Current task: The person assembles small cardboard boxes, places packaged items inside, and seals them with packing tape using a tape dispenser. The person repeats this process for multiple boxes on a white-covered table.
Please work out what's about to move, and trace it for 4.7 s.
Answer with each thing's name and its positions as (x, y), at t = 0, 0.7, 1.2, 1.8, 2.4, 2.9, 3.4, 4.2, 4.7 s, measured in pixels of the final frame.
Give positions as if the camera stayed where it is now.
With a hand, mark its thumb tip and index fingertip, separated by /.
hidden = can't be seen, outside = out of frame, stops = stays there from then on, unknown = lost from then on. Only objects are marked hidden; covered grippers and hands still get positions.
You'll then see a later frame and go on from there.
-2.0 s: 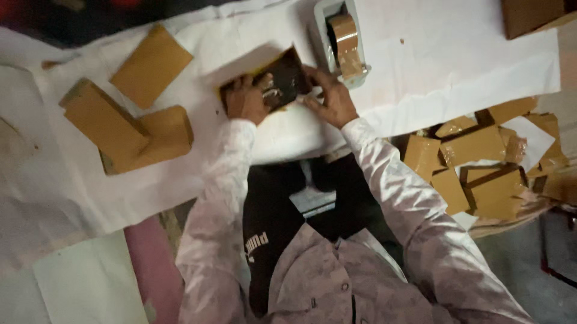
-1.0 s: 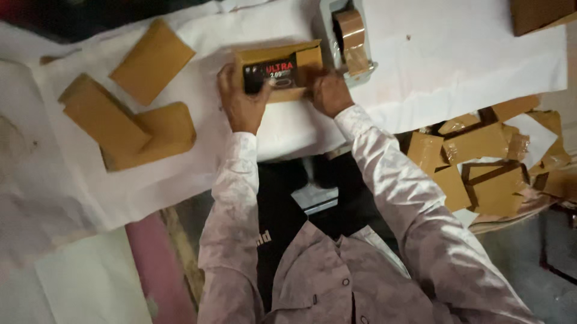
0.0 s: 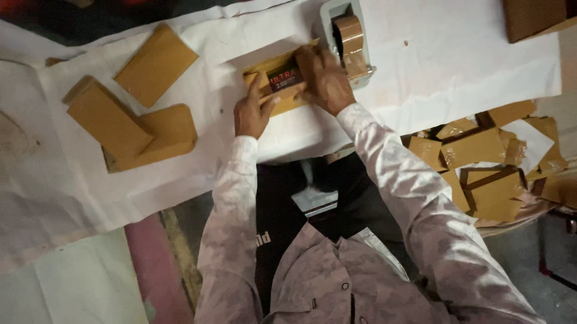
small brown cardboard box: (283, 79) (285, 76) (286, 80) (283, 84) (283, 83) (284, 82) (287, 80) (295, 79) (293, 78)
strip of brown packing tape: hidden hidden (352, 67) (350, 73) (357, 89) (354, 96) (322, 99) (302, 78) (296, 80)
left hand: (279, 99)/(260, 76) (299, 112)/(290, 68) (308, 109)/(305, 68) (326, 104)/(339, 66) (325, 102)/(338, 63) (325, 103)/(339, 65) (318, 108)/(277, 71) (306, 109)/(282, 75) (302, 104)/(268, 78)
right hand: (304, 98)/(313, 51) (319, 102)/(318, 80) (358, 67)/(365, 62) (357, 63)/(359, 70) (359, 89)/(362, 91) (352, 96)/(359, 97) (325, 104)/(334, 89) (301, 66)/(319, 68) (303, 80)/(318, 83)

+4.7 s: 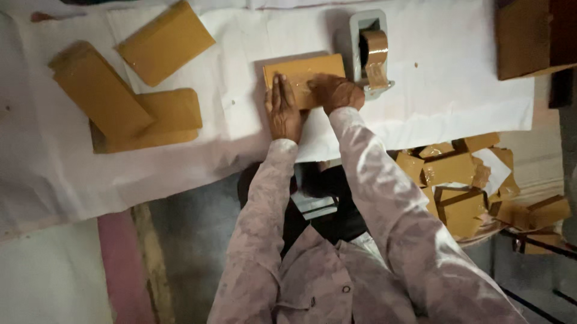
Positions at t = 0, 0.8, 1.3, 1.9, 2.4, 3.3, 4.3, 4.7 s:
small brown cardboard box: (305, 82) (306, 88) (308, 83) (286, 99) (300, 113) (303, 119) (290, 93) (293, 91)
left hand: (308, 108)/(281, 78) (297, 121)/(268, 87) (294, 120)/(262, 96) (269, 105)/(248, 89) (277, 102)/(270, 89) (284, 86)/(279, 74) (252, 113)/(233, 92) (293, 100)/(251, 82)
right hand: (315, 85)/(326, 90) (294, 137)/(296, 94) (252, 108)/(254, 72) (287, 110)/(317, 86) (295, 82)/(297, 69) (301, 89)/(307, 70) (297, 103)/(319, 75) (303, 72)/(331, 72)

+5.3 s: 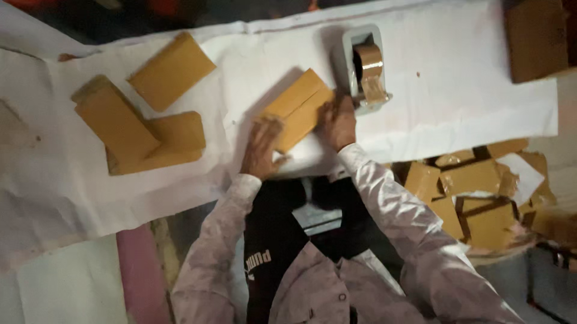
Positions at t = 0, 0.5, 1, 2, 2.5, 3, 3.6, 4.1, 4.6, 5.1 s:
small brown cardboard box: (294, 110) (294, 104) (298, 100) (293, 102) (290, 109) (396, 143) (499, 263) stops
open brown cardboard box: (543, 40) (543, 40) (543, 40) (543, 40) (543, 40) (543, 40) (543, 40) (543, 40) (543, 40) (530, 41)
left hand: (293, 154)/(281, 122) (268, 100)/(258, 85) (270, 92)/(260, 81) (281, 114)/(268, 113) (283, 129)/(272, 129) (295, 159)/(293, 162) (266, 159)/(266, 156) (255, 149)/(253, 147) (287, 112)/(271, 98) (291, 109)/(274, 95)
right hand: (329, 103)/(337, 97) (263, 106)/(265, 90) (271, 85)/(277, 79) (298, 103)/(321, 81) (307, 140)/(322, 135) (421, 187)/(417, 172) (402, 190)/(406, 184) (391, 144)/(389, 139) (491, 72)/(506, 53) (510, 81)/(515, 82)

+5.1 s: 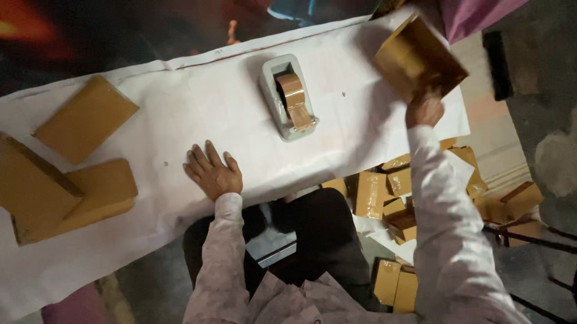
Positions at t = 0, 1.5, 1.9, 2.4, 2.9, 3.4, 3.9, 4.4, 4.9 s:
open brown cardboard box: (421, 61) (74, 166) (74, 166) (156, 176) (204, 154) (207, 131) (205, 132) (201, 134) (201, 135)
flat brown cardboard sleeve: (86, 119) (51, 124) (68, 136) (65, 132) stops
flattened brown cardboard box with flaps: (29, 184) (29, 184) (29, 184) (25, 195) outside stops
left hand: (226, 153)/(207, 142) (104, 141)/(57, 95) (96, 154)/(61, 120) (130, 152)/(83, 151) (196, 145)/(159, 132) (218, 147)/(178, 141) stops
right hand: (417, 94)/(422, 94) (249, 205)/(243, 197) (247, 183)/(237, 174) (240, 143)/(247, 118) (252, 132)/(262, 118) (257, 136)/(265, 113) stops

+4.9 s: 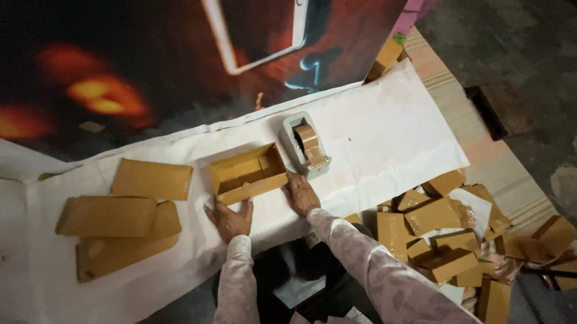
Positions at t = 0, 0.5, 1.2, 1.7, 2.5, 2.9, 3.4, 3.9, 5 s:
left hand: (252, 199)/(218, 198) (251, 197)/(216, 195) (252, 197)/(216, 196) (252, 196)/(220, 197) (253, 197)/(218, 196) (252, 196)/(218, 196) (252, 197)/(219, 195) (252, 196)/(220, 196) (234, 200)/(212, 197)
right hand: (286, 189)/(289, 168) (285, 188)/(291, 169) (285, 189)/(290, 169) (285, 187)/(291, 169) (286, 188)/(291, 169) (286, 188)/(292, 170) (285, 188)/(290, 169) (286, 188)/(292, 170) (353, 140)/(387, 115)

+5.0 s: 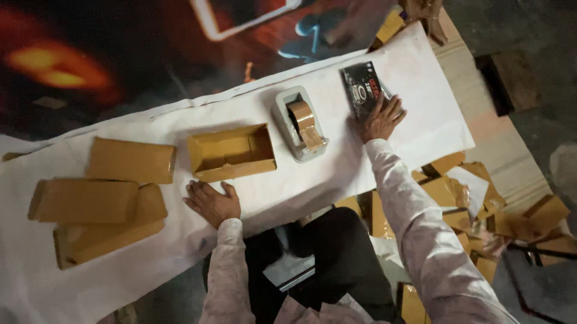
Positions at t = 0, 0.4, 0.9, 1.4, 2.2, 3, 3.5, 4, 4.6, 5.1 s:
black ULTRA box lid: (363, 90) (374, 99) (326, 120) (313, 124) stops
white product tray with accessories: (359, 91) (359, 91) (359, 91) (360, 89) (370, 112) outside (272, 295) (297, 323) outside outside
smartwatch body: hidden hidden (368, 103) (368, 103) (372, 130) (270, 253) (281, 263) (286, 236) (307, 237) (302, 245)
left hand: (223, 184)/(199, 181) (220, 186)/(195, 182) (220, 184)/(193, 181) (219, 187)/(194, 184) (210, 196)/(189, 189) (255, 245)/(260, 229) (263, 252)/(277, 242) (298, 261)/(291, 248) (292, 266)/(292, 257) (291, 271)/(291, 262)
right hand: (349, 118)/(386, 91) (398, 118)/(368, 111) (342, 132)/(345, 128) (371, 120)/(386, 113) (366, 147)/(394, 118) (292, 252)/(291, 227) (287, 270)/(285, 249) (289, 246)/(289, 221) (317, 245)/(303, 228) (315, 255)/(301, 240)

